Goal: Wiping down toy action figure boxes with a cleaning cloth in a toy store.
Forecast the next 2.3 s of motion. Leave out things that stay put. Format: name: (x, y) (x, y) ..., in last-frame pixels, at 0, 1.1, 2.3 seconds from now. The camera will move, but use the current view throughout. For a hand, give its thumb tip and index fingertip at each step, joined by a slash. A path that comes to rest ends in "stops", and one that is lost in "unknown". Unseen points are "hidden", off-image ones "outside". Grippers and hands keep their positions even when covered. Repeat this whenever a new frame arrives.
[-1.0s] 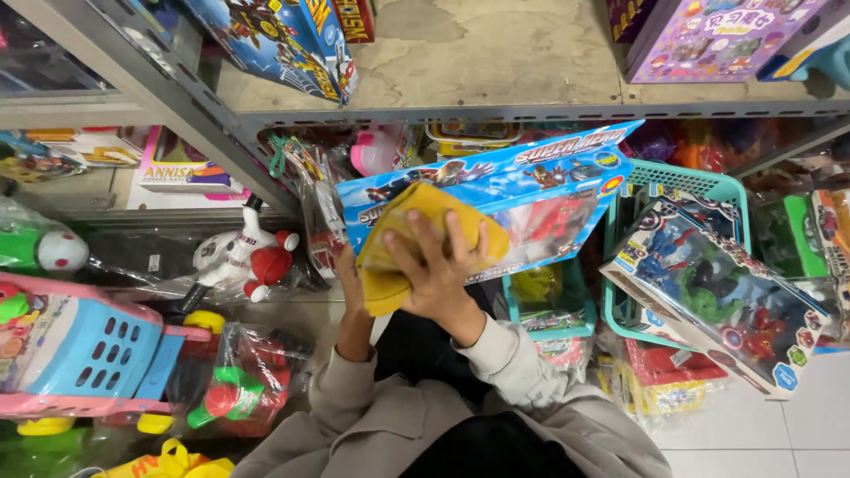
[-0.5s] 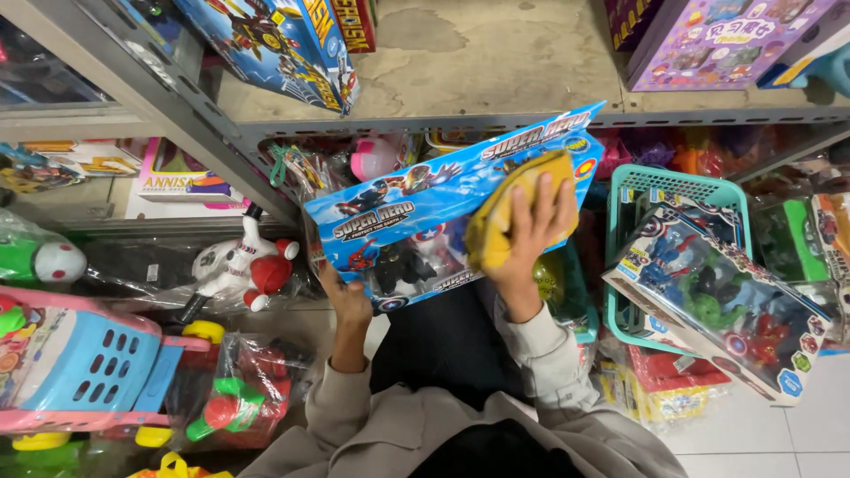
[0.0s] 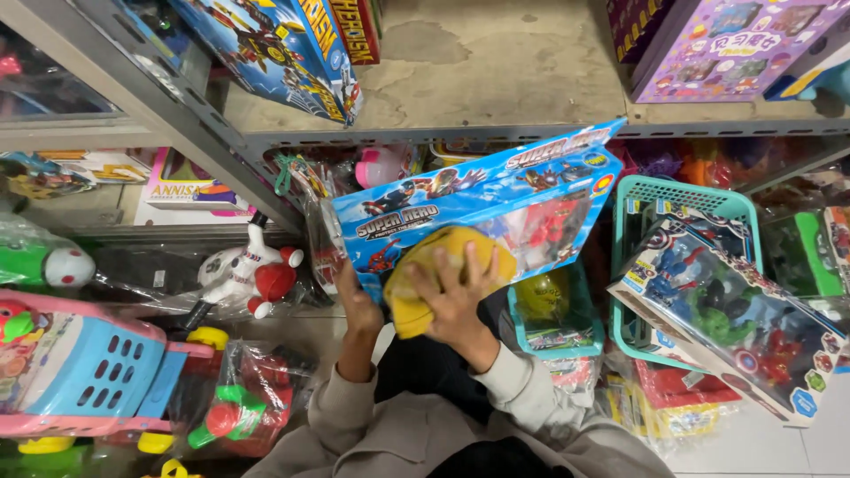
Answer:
yellow cleaning cloth: (445, 274) (419, 260) (546, 212)
left hand: (355, 297)/(369, 246) (349, 263)/(372, 245) (377, 296)/(377, 244)
right hand: (408, 293)/(425, 255) (378, 285)/(391, 245) (515, 218)/(558, 182)

